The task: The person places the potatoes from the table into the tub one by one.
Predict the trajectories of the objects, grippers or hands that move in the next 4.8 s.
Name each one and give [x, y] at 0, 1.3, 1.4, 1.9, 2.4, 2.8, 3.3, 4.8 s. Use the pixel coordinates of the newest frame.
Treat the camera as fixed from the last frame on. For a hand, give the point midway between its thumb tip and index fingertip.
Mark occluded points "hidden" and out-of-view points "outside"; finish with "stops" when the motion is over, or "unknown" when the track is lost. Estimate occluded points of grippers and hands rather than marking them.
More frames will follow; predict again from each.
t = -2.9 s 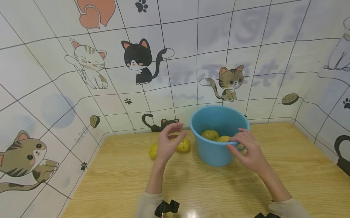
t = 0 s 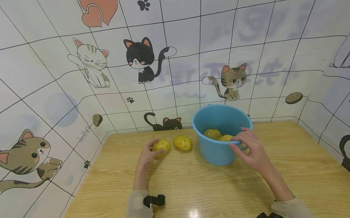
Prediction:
yellow potato: [161, 148] [163, 134] [164, 132] [173, 126] [185, 123] [195, 122] [204, 120] [209, 134]
left hand: [163, 146] [165, 132] [166, 131] [175, 125] [187, 122] [197, 121] [206, 119] [199, 123]

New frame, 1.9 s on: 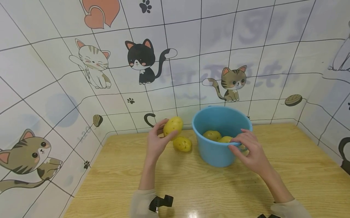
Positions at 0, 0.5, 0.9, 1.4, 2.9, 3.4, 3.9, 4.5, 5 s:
yellow potato: [173, 127] [185, 124] [195, 123] [204, 121] [209, 135] stops
left hand: [175, 126] [187, 123] [197, 122] [206, 120] [199, 124] [194, 127] [186, 128] [184, 136] [186, 140]

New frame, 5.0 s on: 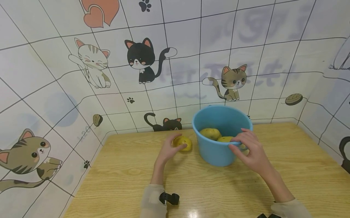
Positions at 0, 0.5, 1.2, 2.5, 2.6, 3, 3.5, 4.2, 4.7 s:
yellow potato: [183, 144] [183, 143] [183, 143] [181, 129] [180, 127] [180, 122] [189, 118] [208, 118] [217, 121]
left hand: [186, 140] [186, 143] [186, 143] [182, 130] [181, 128] [179, 123] [189, 120] [208, 118] [218, 120]

